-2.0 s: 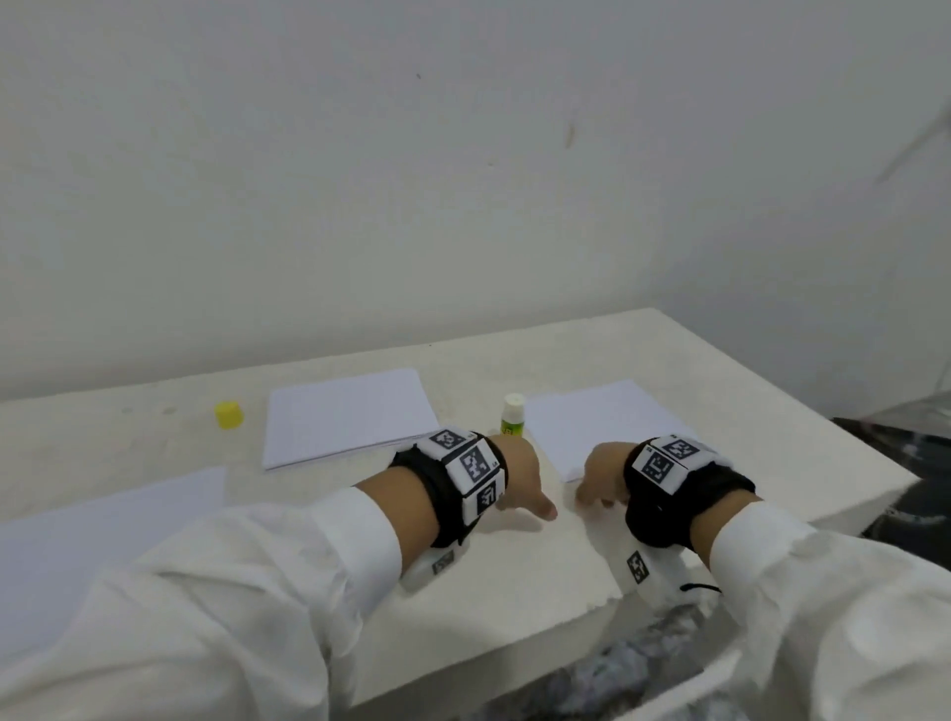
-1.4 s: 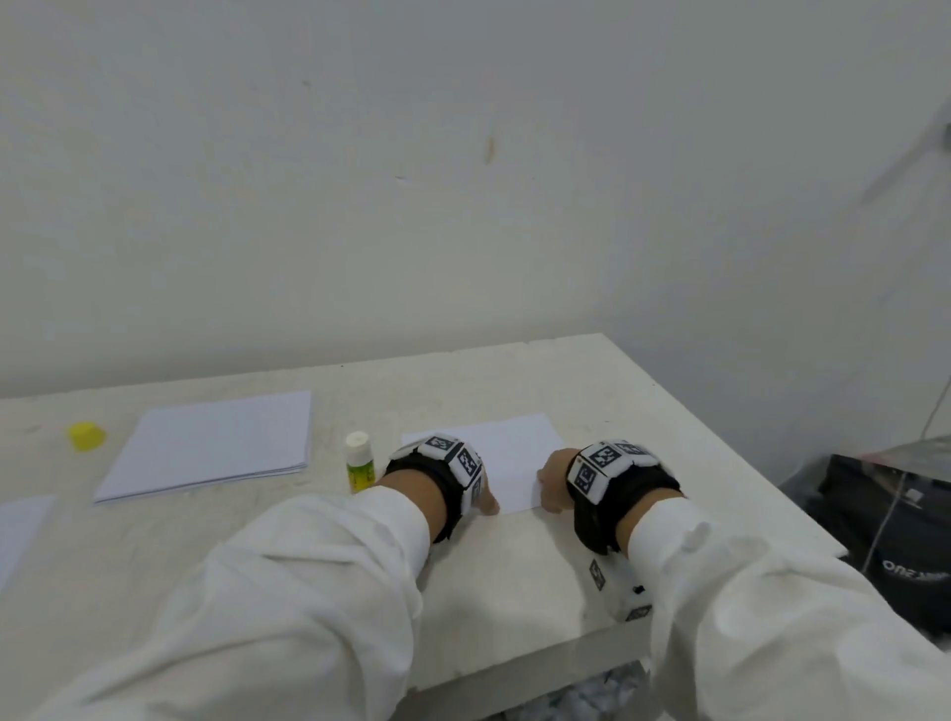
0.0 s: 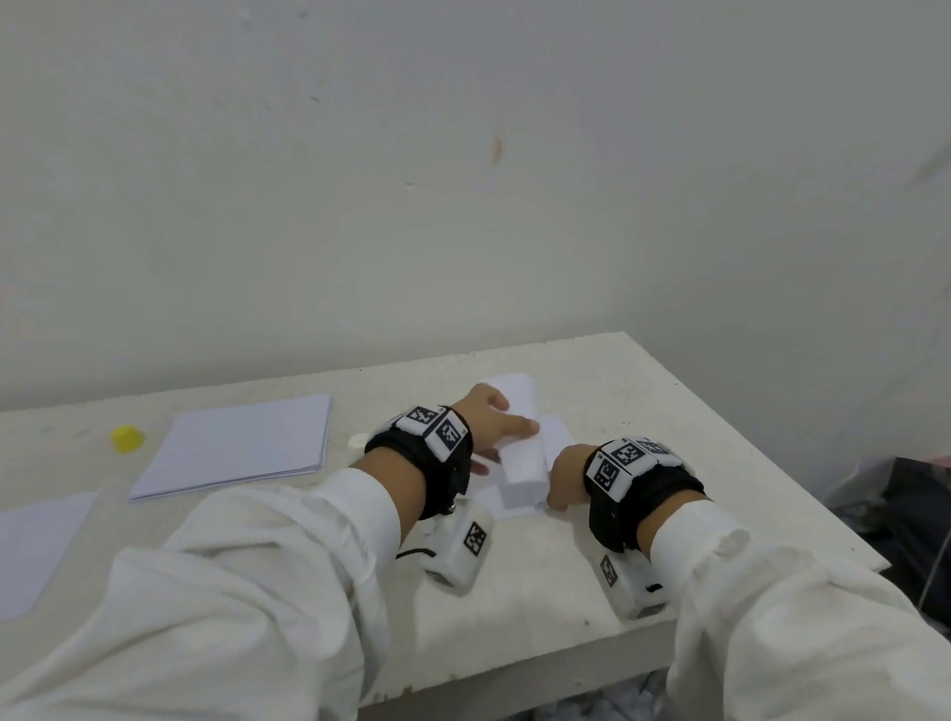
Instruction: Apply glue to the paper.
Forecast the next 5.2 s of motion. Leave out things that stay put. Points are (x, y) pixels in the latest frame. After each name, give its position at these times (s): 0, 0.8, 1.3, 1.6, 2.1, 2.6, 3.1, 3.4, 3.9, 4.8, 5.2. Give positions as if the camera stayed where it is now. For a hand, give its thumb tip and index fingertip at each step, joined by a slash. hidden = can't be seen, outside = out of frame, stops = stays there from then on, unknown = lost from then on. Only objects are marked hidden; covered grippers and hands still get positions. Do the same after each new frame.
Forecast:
yellow glue stick: (358, 444) (358, 444) (359, 474) (305, 439) (76, 510) (207, 497) (58, 535) (14, 578) (75, 627) (290, 490) (274, 519)
white paper sheet: (517, 439) (265, 422) (254, 569) (222, 582) stops
left hand: (536, 428)/(511, 413) (176, 446)/(168, 388) (136, 589)/(159, 536) (105, 630)/(125, 565) (80, 662)/(128, 573) (82, 659)/(121, 583) (64, 681)/(120, 536) (41, 704)/(116, 552) (41, 691)/(116, 540) (191, 646)/(231, 524) (273, 607)/(288, 524)
right hand: (549, 504)/(571, 494) (425, 518)/(449, 462) (361, 492)/(381, 488) (314, 454)/(345, 428) (90, 501)/(134, 493) (236, 483)/(245, 488) (86, 525)/(101, 523) (39, 565)/(61, 562) (101, 622)/(127, 614) (287, 482)/(308, 477) (271, 514)/(289, 512)

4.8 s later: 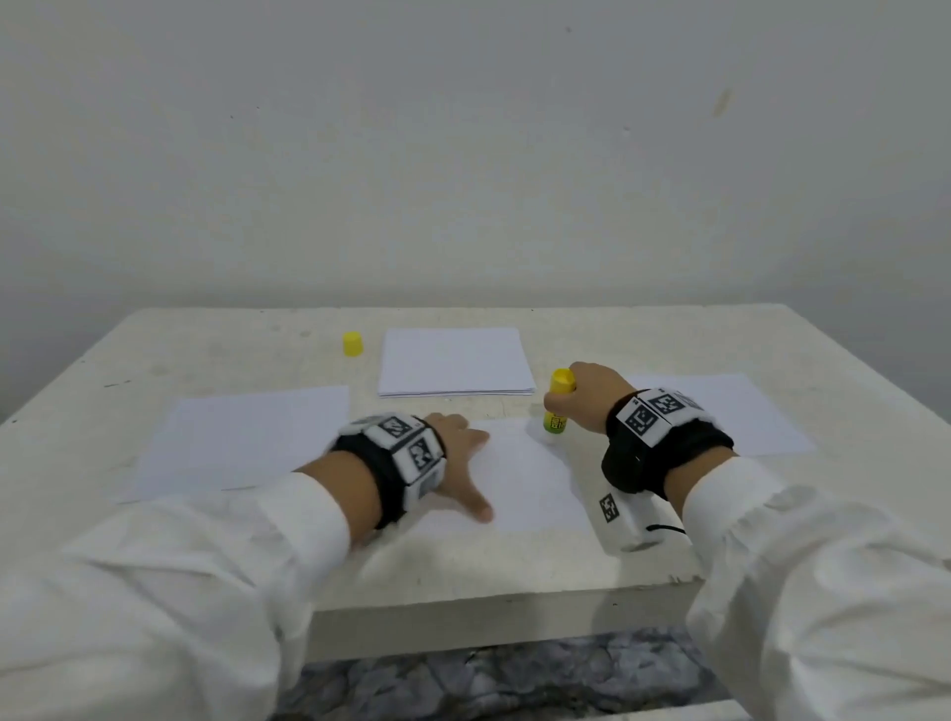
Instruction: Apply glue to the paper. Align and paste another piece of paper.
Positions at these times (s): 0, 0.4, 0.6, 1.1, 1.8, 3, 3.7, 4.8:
yellow glue stick: (559, 403) (565, 424) (582, 459) (616, 384) (603, 399) stops
white paper sheet: (242, 440) (242, 440) (242, 440) (242, 440) (242, 440) (237, 433) (439, 413) (474, 465)
left hand: (490, 517)/(481, 427) (537, 499)/(521, 435) (534, 502)/(522, 430) (533, 499)/(511, 447) (457, 428)/(455, 436) (197, 471)/(199, 422) (347, 445)/(352, 433) (394, 499)/(394, 484)
right hand: (549, 396)/(566, 395) (552, 420)/(574, 420) (570, 458)/(583, 459) (598, 401)/(595, 387) (582, 462)/(611, 461) (276, 461)/(317, 413) (516, 445)/(515, 433) (549, 488)/(559, 475)

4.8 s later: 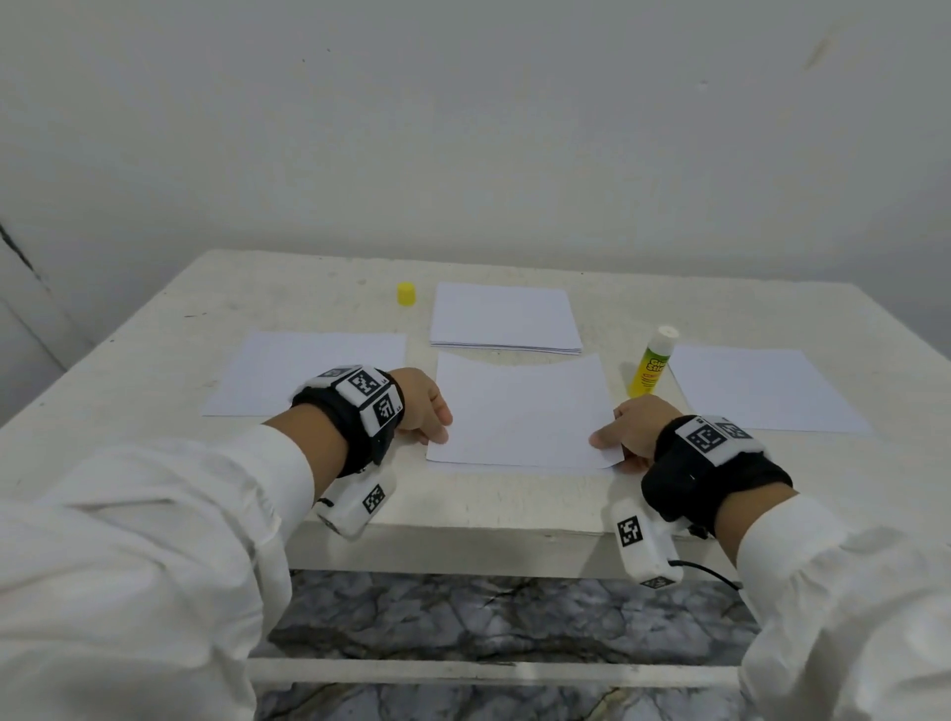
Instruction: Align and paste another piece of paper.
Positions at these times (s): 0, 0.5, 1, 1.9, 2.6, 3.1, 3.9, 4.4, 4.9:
white paper sheet: (523, 412) (524, 415) (525, 415) (520, 414) (518, 414) (514, 414) (518, 418) (506, 428) (506, 428)
left hand: (445, 437)/(446, 424) (444, 445)/(446, 431) (444, 446)/(446, 431) (444, 449)/(447, 433) (442, 449)/(447, 434) (445, 447)/(447, 433) (446, 447)/(445, 413) (442, 460)/(445, 379) (439, 459)/(447, 373)
right hand: (591, 442)/(603, 431) (593, 444)/(605, 433) (599, 439)/(618, 443) (614, 452)/(623, 438) (613, 457)/(614, 440) (609, 455)/(613, 439) (611, 457)/(615, 442) (467, 455)/(490, 419) (556, 455)/(564, 374)

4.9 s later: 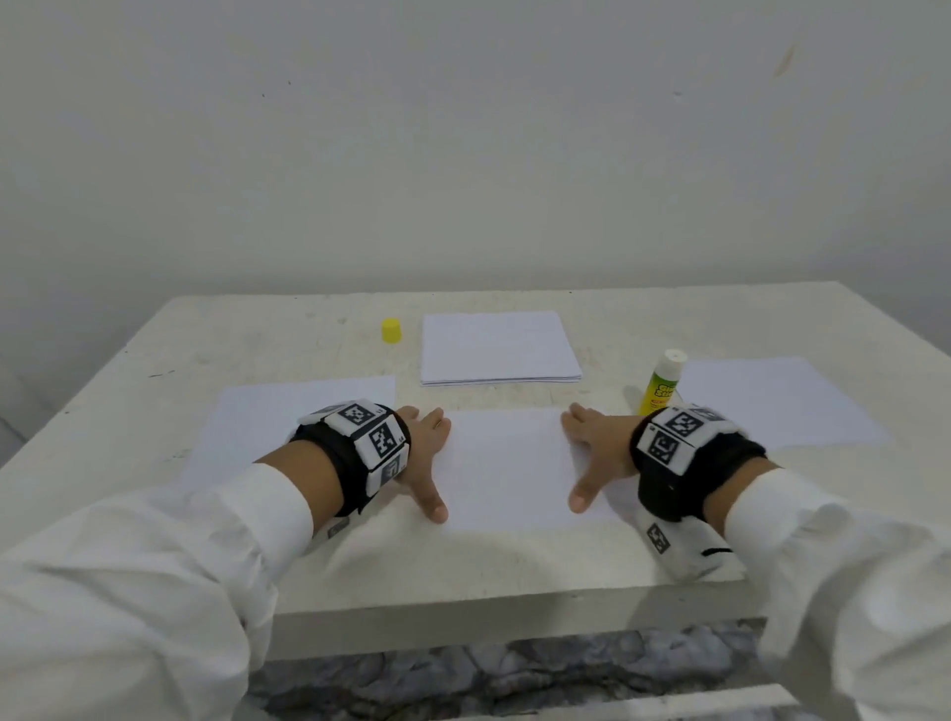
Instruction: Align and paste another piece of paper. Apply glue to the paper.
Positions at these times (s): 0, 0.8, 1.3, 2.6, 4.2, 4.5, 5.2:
white paper sheet: (505, 467) (505, 467) (505, 467) (501, 465) (489, 373) (486, 346) (486, 346)
left hand: (444, 514)/(442, 414) (530, 519)/(503, 404) (451, 522)/(442, 409) (474, 511)/(450, 390) (451, 385)/(435, 344) (459, 391)/(436, 353) (783, 468)/(741, 441)
right hand: (570, 499)/(568, 405) (578, 504)/(575, 420) (512, 523)/(462, 481) (632, 509)/(579, 415) (549, 380)/(557, 369) (547, 386)/(564, 365) (816, 445)/(817, 437)

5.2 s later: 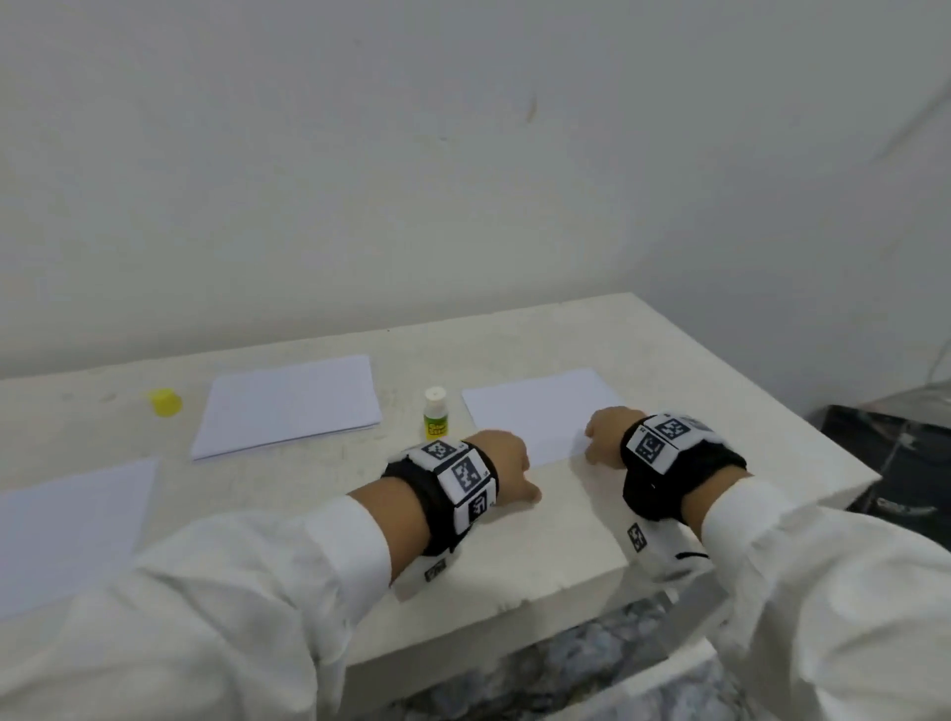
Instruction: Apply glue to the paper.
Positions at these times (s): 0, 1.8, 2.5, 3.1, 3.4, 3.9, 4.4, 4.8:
yellow glue stick: (435, 418) (435, 418) (435, 418) (445, 421) (430, 403) (248, 447) (205, 460) (349, 431)
white paper sheet: (542, 415) (587, 389) (458, 291) (280, 515) (277, 539) (190, 572) stops
left hand: (543, 487)/(519, 465) (594, 380)/(540, 339) (361, 303)/(368, 275) (215, 531)/(230, 491) (223, 558)/(235, 490) (235, 585)/(221, 546) (191, 599)/(226, 514) (221, 600)/(225, 513)
right hand: (591, 453)/(597, 444) (609, 465)/(619, 456) (469, 474)/(489, 426) (446, 436)/(461, 436) (437, 428)/(456, 425) (252, 443)/(271, 435) (216, 458)/(233, 444) (357, 428)/(374, 421)

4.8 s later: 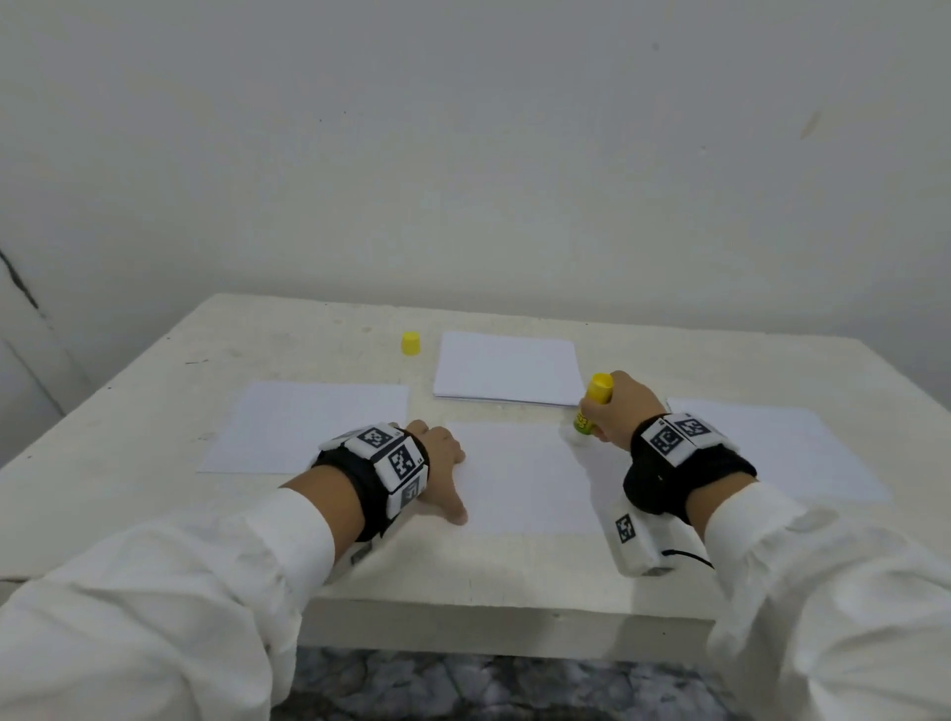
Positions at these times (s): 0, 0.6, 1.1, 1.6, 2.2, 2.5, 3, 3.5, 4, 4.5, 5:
yellow glue stick: (591, 406) (499, 413) (464, 465) (581, 482) (618, 406) (618, 407) (647, 448) (687, 415) (665, 418) stops
left hand: (465, 515)/(460, 446) (454, 525)/(449, 434) (448, 530)/(453, 440) (448, 527)/(448, 434) (450, 531)/(457, 414) (571, 490)/(558, 423) (573, 492)/(563, 441) (571, 494)/(568, 437) (574, 491)/(572, 446) (518, 448)/(525, 443) (238, 451)/(240, 424)
right hand: (586, 405)/(599, 403) (486, 406)/(512, 428) (450, 462)/(485, 467) (563, 478)/(596, 487) (597, 403)/(621, 417) (598, 404)/(621, 418) (617, 447)/(654, 453) (672, 434)/(673, 409) (652, 433)/(657, 405) (613, 471)/(645, 474) (360, 441)/(399, 417)

